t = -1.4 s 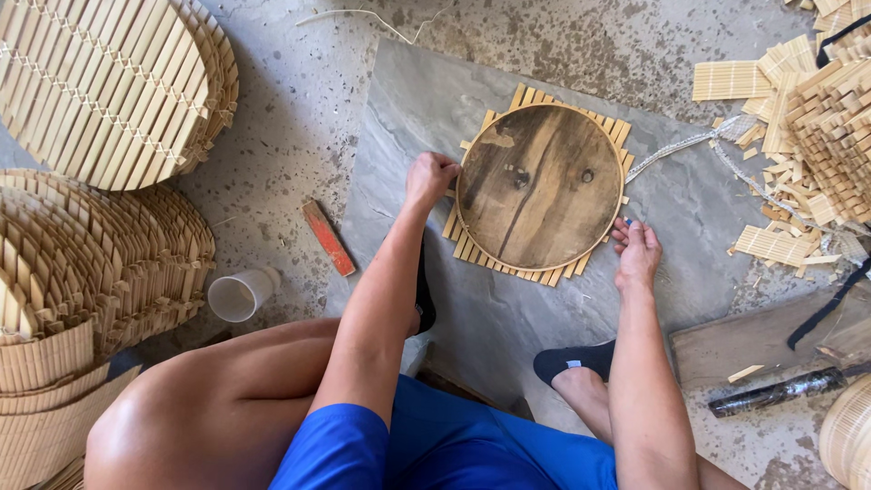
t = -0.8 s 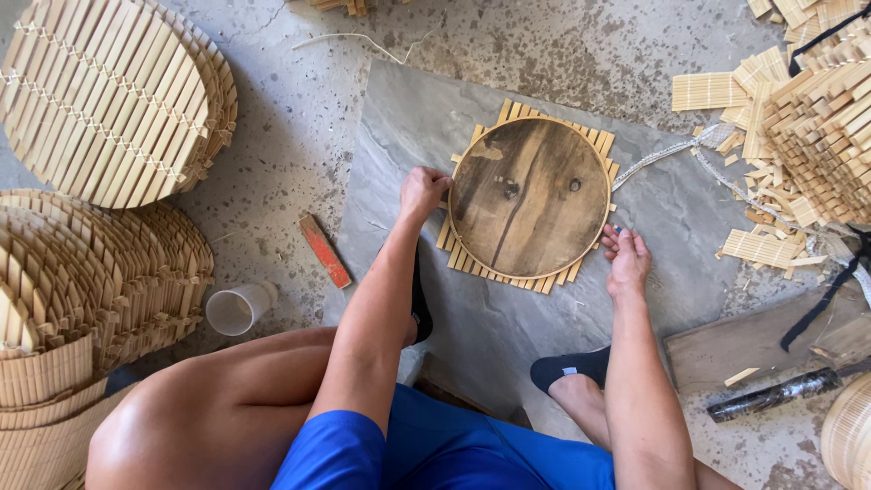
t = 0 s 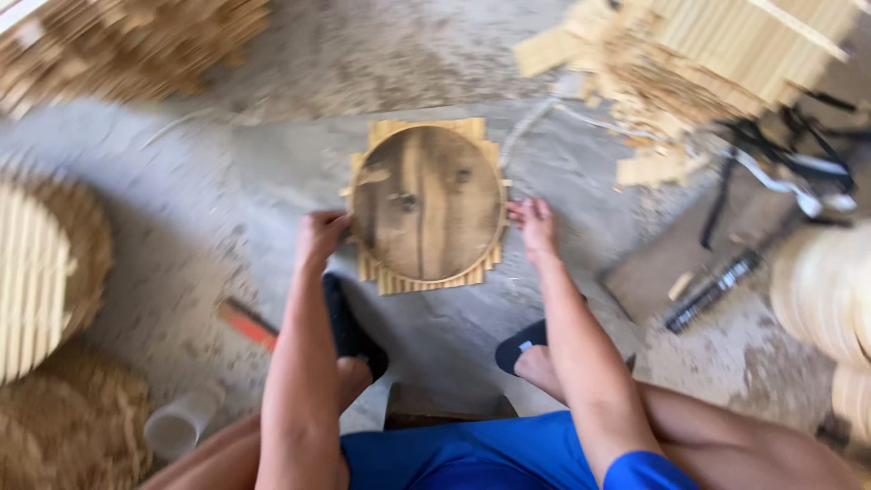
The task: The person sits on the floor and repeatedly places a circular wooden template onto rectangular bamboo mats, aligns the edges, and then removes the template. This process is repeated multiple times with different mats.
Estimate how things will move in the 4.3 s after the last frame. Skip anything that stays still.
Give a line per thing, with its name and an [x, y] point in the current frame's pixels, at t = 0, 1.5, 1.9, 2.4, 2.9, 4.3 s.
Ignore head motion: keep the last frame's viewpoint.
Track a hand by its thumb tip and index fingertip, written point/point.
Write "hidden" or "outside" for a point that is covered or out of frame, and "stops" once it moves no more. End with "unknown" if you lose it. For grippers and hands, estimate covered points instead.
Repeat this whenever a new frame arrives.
left hand: [349, 218]/[347, 216] [345, 226]/[341, 225] [348, 223]/[344, 222] [347, 223]/[343, 220] [351, 223]/[348, 219] [461, 230]/[424, 162]

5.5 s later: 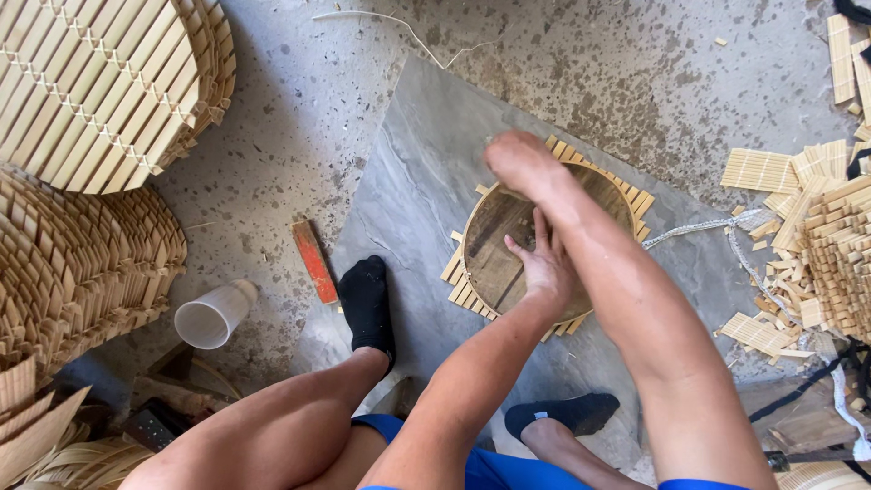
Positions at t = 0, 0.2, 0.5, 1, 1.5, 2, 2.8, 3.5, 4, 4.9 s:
round wooden template: [547, 244] [549, 247] [551, 252] [560, 262] [575, 270] [562, 257] [572, 248] [571, 247] [566, 258] [565, 259]
small blue pen: hidden hidden hidden hidden [662, 295] [651, 252] [526, 228] hidden hidden hidden
left hand: [575, 268]/[572, 227] [568, 265]/[575, 226] [564, 269]/[580, 225] [566, 298]/[589, 238] [577, 321]/[605, 245] [575, 266]/[592, 227] [603, 263]/[599, 222] [593, 268]/[598, 229] [604, 275]/[596, 229] [583, 278]/[595, 233]
right hand: [499, 165]/[501, 171] [503, 170]/[506, 169] [541, 166]/[542, 161] [631, 206]/[638, 204] [666, 296]/[670, 297] [660, 257]/[654, 255] [538, 244]/[531, 234] [471, 298]/[462, 277] [476, 262]/[465, 253] [572, 169]/[574, 167]

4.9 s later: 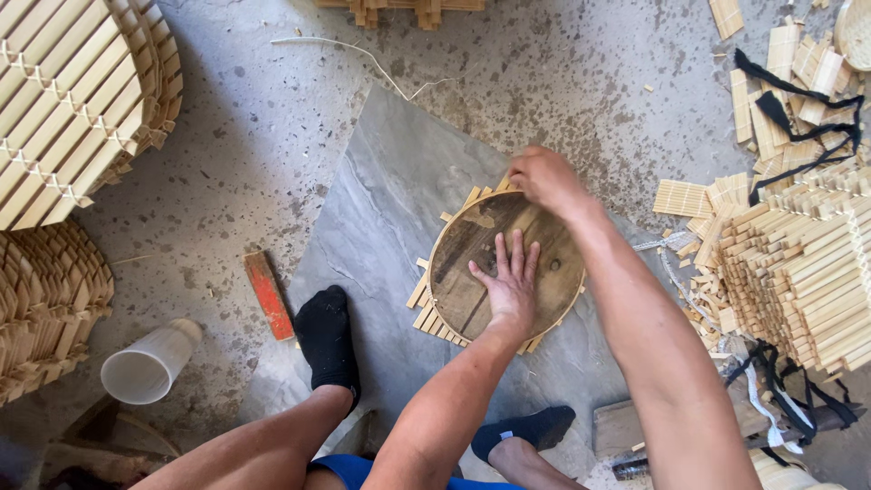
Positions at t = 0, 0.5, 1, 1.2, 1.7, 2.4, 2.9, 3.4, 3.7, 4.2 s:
round wooden template: [506, 268] [491, 272] [474, 254] [471, 248] [483, 245] [494, 255] stops
small blue pen: hidden [583, 226] [587, 279] [582, 297] [557, 325] hidden hidden hidden hidden hidden
left hand: [523, 286]/[534, 242] [516, 294]/[536, 249] [514, 319]/[538, 246] [511, 317]/[534, 244] [515, 316]/[539, 241] [510, 272]/[520, 232] stops
right hand: [512, 181]/[514, 178] [586, 229]/[588, 225] [590, 283]/[592, 280] [583, 299]/[585, 297] [556, 329]/[560, 327] [420, 308]/[421, 300] [406, 269]/[404, 256] [404, 289]/[403, 281] [404, 288]/[403, 278] [396, 300]/[394, 288]

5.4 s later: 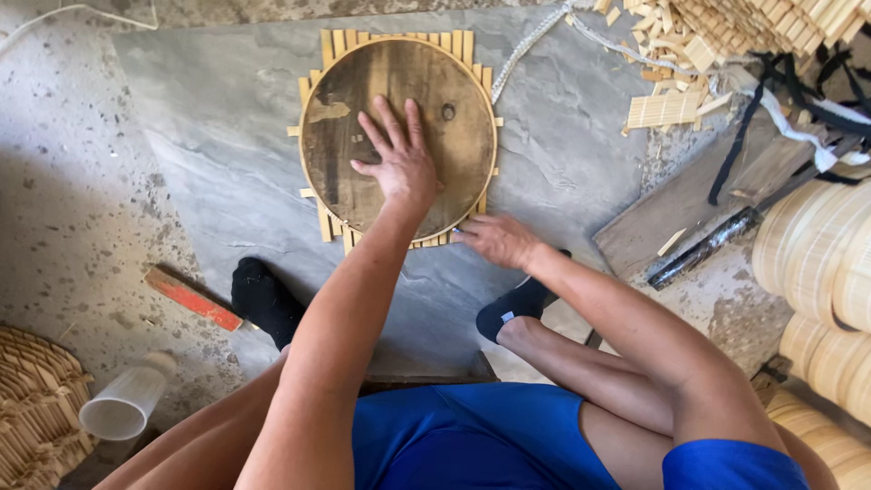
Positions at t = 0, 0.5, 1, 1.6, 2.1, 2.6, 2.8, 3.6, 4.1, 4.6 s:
round wooden template: [397, 139] [403, 136] [414, 150] [182, 216] [73, 255] stops
bamboo slat mat: [396, 140] [396, 140] [396, 140] [396, 140] [410, 150] [400, 149] [387, 134] outside hidden hidden
small blue pen: [456, 231] [477, 188] [498, 145] [496, 155] [495, 164] [487, 143] hidden hidden hidden [476, 124]
left hand: [438, 187]/[406, 101] [439, 188]/[403, 96] [316, 145]/[292, 137] [176, 115]/[170, 116] [314, 150]/[316, 153] [299, 153]/[301, 154] [275, 146]/[280, 144] outside outside outside
right hand: [474, 242]/[454, 236] [519, 154]/[512, 144] [508, 142]/[502, 145] [367, 222]/[362, 222] [503, 160]/[494, 162] [498, 139]/[486, 140] [510, 122]/[497, 120] [461, 183]/[447, 182] [499, 147]/[484, 150] [493, 124]/[476, 123]

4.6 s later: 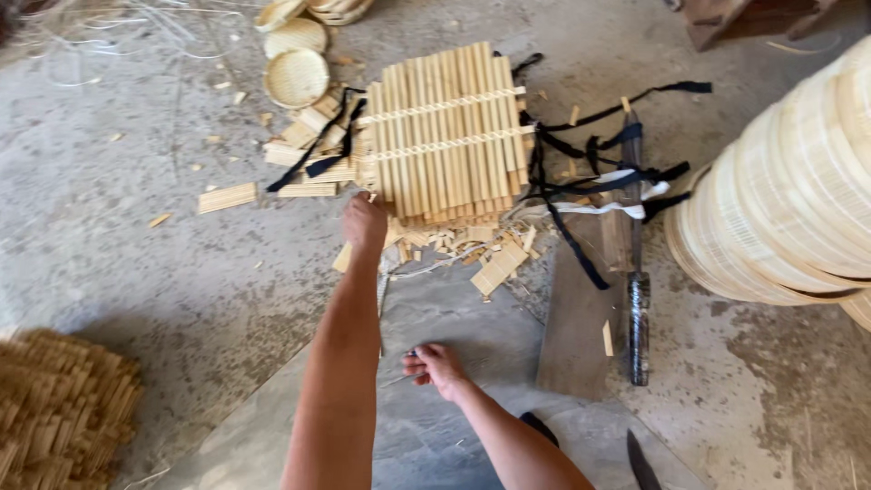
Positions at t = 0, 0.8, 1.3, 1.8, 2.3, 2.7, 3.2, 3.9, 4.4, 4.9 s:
bamboo slat mat: [445, 131] [338, 320] [358, 429] [339, 426] [336, 424] [362, 432] [343, 390] [335, 376] [384, 420] [392, 414]
small blue pen: [410, 354] [428, 361] [438, 365] [431, 369] [424, 373] [419, 376] hidden hidden hidden [417, 369]
white braided strap: [384, 286] [384, 286] [384, 286] [384, 286] [498, 337] [510, 327] stops
left hand: [376, 196]/[370, 198] [274, 413]/[277, 414] outside [337, 486]/[312, 467] [335, 485]/[308, 468] outside [284, 478]/[284, 474] [273, 475]/[272, 478] outside outside
right hand: [419, 346]/[411, 353] [437, 352]/[432, 359] [440, 356]/[441, 364] [407, 320]/[403, 327] [519, 367]/[530, 370] [417, 363]/[423, 368] [388, 357]/[389, 365] [383, 353]/[387, 360] [425, 375]/[428, 380] [410, 356]/[413, 367]

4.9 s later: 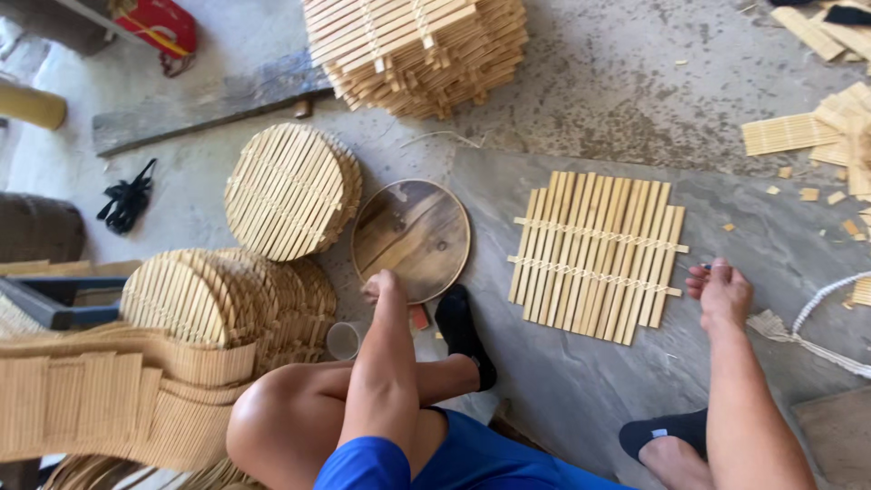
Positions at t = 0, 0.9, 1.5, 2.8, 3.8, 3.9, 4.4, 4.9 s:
round wooden template: [411, 241] [591, 246] [600, 248] [589, 228] [580, 230] [581, 230] [582, 229] [592, 230]
small blue pen: [705, 267] [676, 273] [685, 276] [702, 268] hidden hidden hidden hidden
left hand: [377, 265]/[377, 271] [550, 301]/[551, 292] [518, 233]/[516, 232] [519, 233]/[518, 230] [517, 239]/[516, 236] [517, 239]/[516, 236] [517, 237]/[516, 234] [521, 232]/[519, 229]
right hand: [720, 253]/[702, 262] [687, 263]/[672, 266] [698, 265]/[686, 274] [715, 258]/[702, 265] [706, 254]/[693, 261] [707, 254]/[694, 261] [708, 256]/[694, 262] [715, 259]/[704, 260]

